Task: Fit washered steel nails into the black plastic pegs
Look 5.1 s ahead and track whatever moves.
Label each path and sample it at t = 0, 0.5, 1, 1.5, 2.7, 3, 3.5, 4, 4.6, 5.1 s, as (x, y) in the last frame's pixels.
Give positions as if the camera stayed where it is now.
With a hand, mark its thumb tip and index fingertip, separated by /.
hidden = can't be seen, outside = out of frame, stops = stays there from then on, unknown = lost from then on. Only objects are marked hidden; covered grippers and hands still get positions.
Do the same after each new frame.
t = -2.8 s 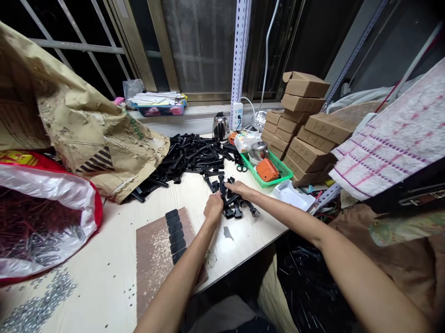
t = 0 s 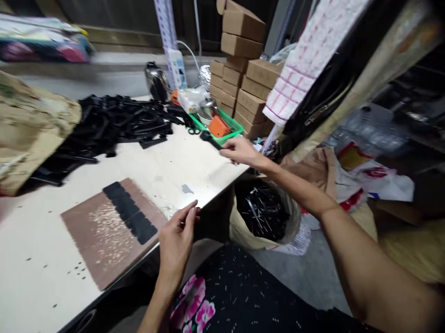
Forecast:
black plastic peg with nail: (212, 142) (249, 200) hidden hidden hidden hidden hidden hidden hidden hidden
bunch of black plastic pegs: hidden hidden hidden hidden (14, 229) (9, 227) outside (5, 216) outside outside
left hand: (197, 210)/(197, 202) (193, 214)/(196, 206) (103, 235)/(117, 220) (9, 226)/(31, 218) (23, 207)/(43, 204) (20, 210)/(26, 205) (8, 210)/(11, 210) (30, 210)/(19, 206) outside/(8, 211) outside
right hand: (220, 154)/(221, 156) (246, 219)/(248, 206) (201, 188)/(199, 182) (65, 170)/(63, 169) (65, 195)/(62, 192) (41, 216)/(42, 211) (68, 195)/(62, 189) (66, 182)/(76, 184) outside outside

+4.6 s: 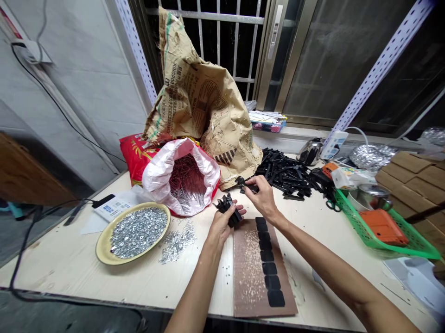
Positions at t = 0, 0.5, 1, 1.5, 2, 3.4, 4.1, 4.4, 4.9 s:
bunch of black plastic pegs: (229, 209) (194, 225) (190, 232) (194, 230) (207, 229) (185, 232) (193, 225) (187, 231) (185, 227)
left hand: (239, 202)/(238, 201) (211, 220)/(204, 216) (205, 230)/(200, 227) (207, 231)/(200, 225) (213, 233)/(210, 232) (204, 231)/(201, 226) (211, 227)/(206, 224) (206, 227)/(200, 220) (204, 225)/(199, 223)
right hand: (249, 188)/(246, 185) (208, 197)/(206, 200) (196, 195)/(197, 194) (214, 200)/(211, 197) (225, 213)/(221, 208) (196, 195)/(190, 186) (202, 204)/(198, 201) (193, 195)/(197, 194) unknown

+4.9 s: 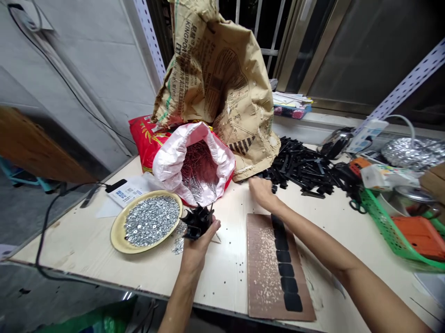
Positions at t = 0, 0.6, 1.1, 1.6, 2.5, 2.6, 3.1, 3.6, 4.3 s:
bunch of black plastic pegs: (198, 221) (209, 224) (197, 219) (188, 221) (207, 221) (209, 222) (182, 231) (188, 225) (208, 215)
left hand: (218, 221)/(212, 217) (228, 220)/(223, 213) (213, 218)/(210, 214) (204, 219)/(201, 214) (220, 223)/(214, 218) (222, 224)/(215, 218) (202, 224)/(200, 215) (203, 224)/(198, 216) (220, 221)/(215, 219)

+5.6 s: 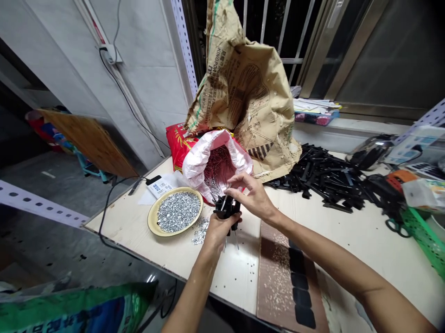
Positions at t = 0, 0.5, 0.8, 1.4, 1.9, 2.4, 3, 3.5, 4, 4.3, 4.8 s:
bunch of black plastic pegs: (227, 208) (245, 204) (247, 198) (250, 191) (247, 191) (243, 194) (277, 196) (283, 204) stops
left hand: (243, 213)/(237, 209) (261, 210)/(255, 200) (258, 200)/(252, 197) (253, 191)/(250, 198) (250, 188)/(248, 186) (247, 192)/(245, 187) (279, 196)/(281, 193) (282, 197)/(287, 188) (313, 260)/(339, 251) (232, 230)/(235, 224) (229, 227)/(229, 229)
right hand: (228, 192)/(228, 184) (256, 195)/(252, 206) (254, 190)/(249, 205) (249, 196)/(248, 189) (247, 197)/(249, 185) (255, 193)/(251, 191) (290, 187)/(281, 186) (304, 200)/(296, 198) unknown

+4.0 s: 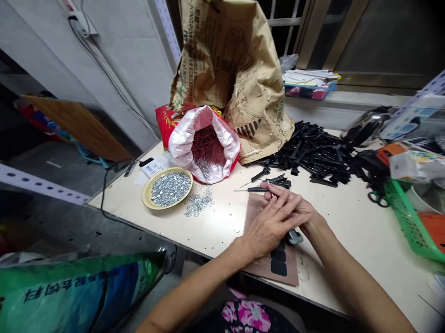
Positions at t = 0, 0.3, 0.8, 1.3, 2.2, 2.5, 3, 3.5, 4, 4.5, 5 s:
black plastic peg with nail: hidden (287, 217) (281, 214) (274, 210) (283, 215) (287, 215) (297, 215) (301, 214) (305, 218) stops
left hand: (283, 225)/(306, 217) (217, 204)/(220, 199) (216, 203)/(216, 204) (238, 201)/(237, 201) (247, 201)/(245, 201) (250, 202)/(249, 204) (258, 205)/(255, 206) (263, 205)/(259, 210) (265, 204)/(261, 207) stops

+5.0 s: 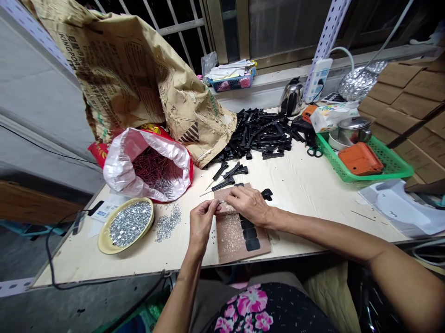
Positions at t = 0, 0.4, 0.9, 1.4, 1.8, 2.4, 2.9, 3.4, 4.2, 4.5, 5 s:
black plastic peg with nail: (254, 196) (254, 199) (255, 200) (253, 201) (252, 203) (256, 202) (257, 202) (255, 202) (254, 203) (257, 198) (269, 192)
left hand: (219, 202)/(221, 203) (217, 202)/(219, 204) (220, 201)/(220, 205) (212, 197)/(211, 199) (214, 198)/(215, 199) (217, 201)/(217, 199) (219, 200)/(219, 199) (220, 199)/(220, 199) (219, 200)/(219, 200) (220, 199)/(223, 199) (221, 202)/(222, 196)
right hand: (229, 200)/(230, 201) (226, 202)/(229, 202) (227, 200)/(230, 202) (226, 199)/(228, 201) (224, 201)/(223, 201) (227, 200)/(228, 201) (229, 200)/(231, 202) (228, 202)/(229, 201) (226, 203)/(225, 201) (233, 200)/(231, 199) (243, 193)/(242, 193)

